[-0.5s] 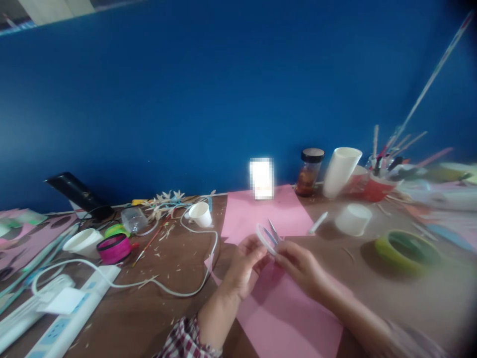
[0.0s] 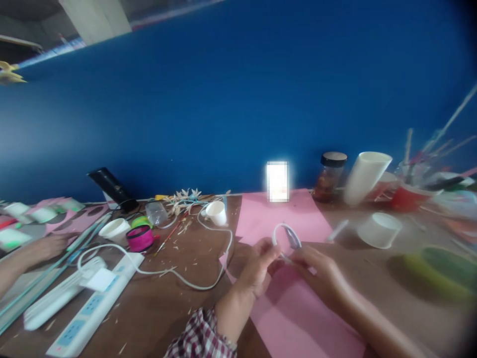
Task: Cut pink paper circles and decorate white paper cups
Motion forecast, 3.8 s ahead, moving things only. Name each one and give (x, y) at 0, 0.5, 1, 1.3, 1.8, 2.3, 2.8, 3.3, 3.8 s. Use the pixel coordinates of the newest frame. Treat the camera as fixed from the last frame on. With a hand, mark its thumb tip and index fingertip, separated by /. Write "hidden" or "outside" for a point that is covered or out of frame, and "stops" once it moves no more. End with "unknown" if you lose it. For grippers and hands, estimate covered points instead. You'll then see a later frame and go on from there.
thin white tape roll: (287, 243) (285, 244) (285, 243) (285, 242) (286, 243) (286, 242) (286, 238) (292, 241) (298, 234)
left hand: (280, 246)/(277, 248) (278, 242)/(274, 252) (279, 242)/(274, 247) (278, 242)/(274, 249) (278, 242)/(275, 247) (274, 238)/(276, 242) (275, 238)/(278, 241) (281, 243)/(283, 240) (233, 271)/(236, 261)
right hand: (294, 263)/(291, 264) (294, 264)/(289, 265) (295, 263)/(290, 263) (295, 262)/(290, 262) (295, 261)/(293, 264) (296, 259)/(292, 259) (305, 245)/(302, 236) (306, 245)/(303, 239) (310, 237)/(309, 231)

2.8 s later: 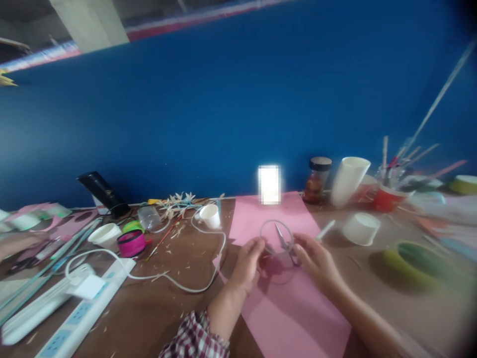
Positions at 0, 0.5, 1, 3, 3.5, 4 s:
thin white tape roll: (277, 239) (282, 241) (288, 235) (277, 257) (289, 257) (279, 249)
left hand: (266, 239)/(269, 241) (272, 243)/(274, 241) (225, 272)/(228, 262) (254, 254)/(248, 246) unknown
right hand: (294, 245)/(291, 236) (294, 244)/(293, 239) (298, 236)/(298, 231) (292, 260)/(290, 252) (307, 259)/(302, 251) (325, 276)/(315, 258)

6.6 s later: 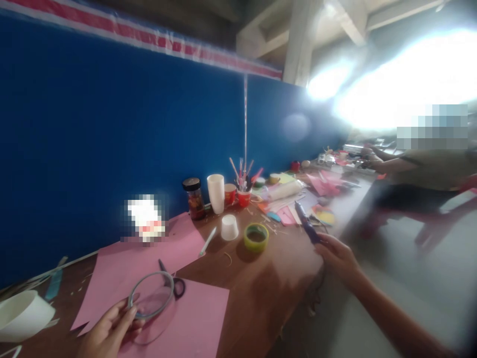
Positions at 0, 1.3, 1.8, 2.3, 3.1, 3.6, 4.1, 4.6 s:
thin white tape roll: hidden (152, 259) (153, 259) (161, 259) (204, 220) stops
blue glue gun with yellow card stand: (307, 225) (257, 256) (252, 258) (249, 264) (253, 265) (262, 263) (256, 265) (249, 268)
white pen-like stick: (208, 241) (208, 241) (208, 241) (208, 241) (210, 239) (221, 226) (223, 220) (203, 237)
right hand: (316, 245)/(314, 235) (275, 276)/(271, 266) (272, 281)/(269, 269) (268, 285)/(264, 273) (272, 289)/(268, 275) (281, 290)/(275, 278) unknown

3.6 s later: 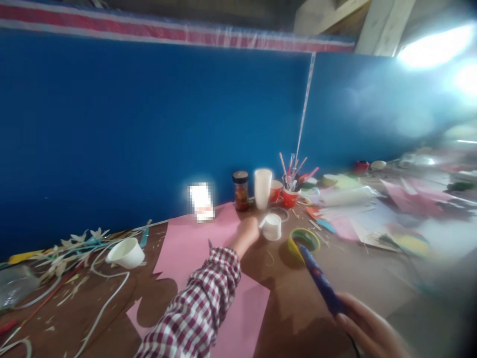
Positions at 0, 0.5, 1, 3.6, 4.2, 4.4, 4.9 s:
black-handled scissors: (218, 265) (218, 265) (218, 265) (248, 251) (248, 256) (253, 252) (253, 252)
blue glue gun with yellow card stand: (319, 277) (312, 277) (306, 277) (170, 320) (167, 326) (162, 331) (158, 330)
large pink paper sheet: (235, 316) (235, 316) (235, 316) (235, 316) (235, 316) (214, 333) (218, 319)
white pen-like stick: (263, 222) (265, 216) (246, 229) (240, 232) stops
left hand: (261, 227)/(257, 225) (266, 221)/(262, 220) (248, 231)/(248, 235) (185, 331)/(196, 306) (183, 335)/(193, 312) (179, 338)/(188, 317) (175, 338)/(188, 319)

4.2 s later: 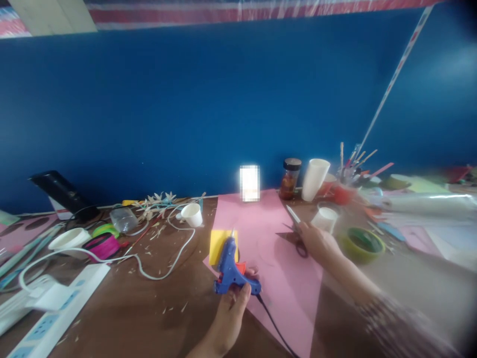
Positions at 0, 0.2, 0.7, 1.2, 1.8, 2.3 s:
blue glue gun with yellow card stand: (232, 273) (228, 276) (225, 274) (223, 275) (224, 274) (236, 259)
large pink paper sheet: (279, 288) (279, 289) (277, 282) (266, 260) (260, 249) (268, 245)
left hand: (247, 283)/(250, 271) (244, 285)/(245, 273) (242, 283)/(246, 274) (240, 283)/(245, 278) (240, 283)/(248, 275) (251, 272)/(251, 261)
right hand: (300, 234)/(298, 231) (276, 249)/(272, 245) (271, 240)/(265, 235) (253, 241)/(257, 223) (253, 228)/(262, 215) (275, 295)/(271, 297)

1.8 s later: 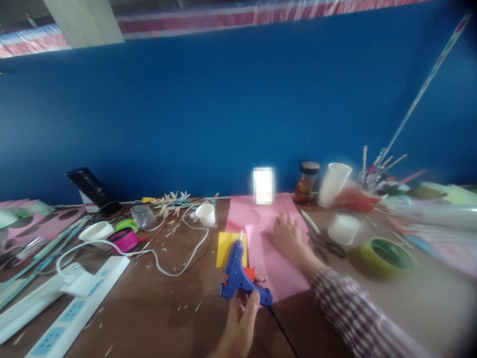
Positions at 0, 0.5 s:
blue glue gun with yellow card stand: (239, 276) (252, 263)
large pink paper sheet: (274, 254) (285, 250)
left hand: (256, 288)/(262, 280) (268, 278)/(267, 265)
right hand: (266, 231)/(275, 219) (294, 305)/(289, 306)

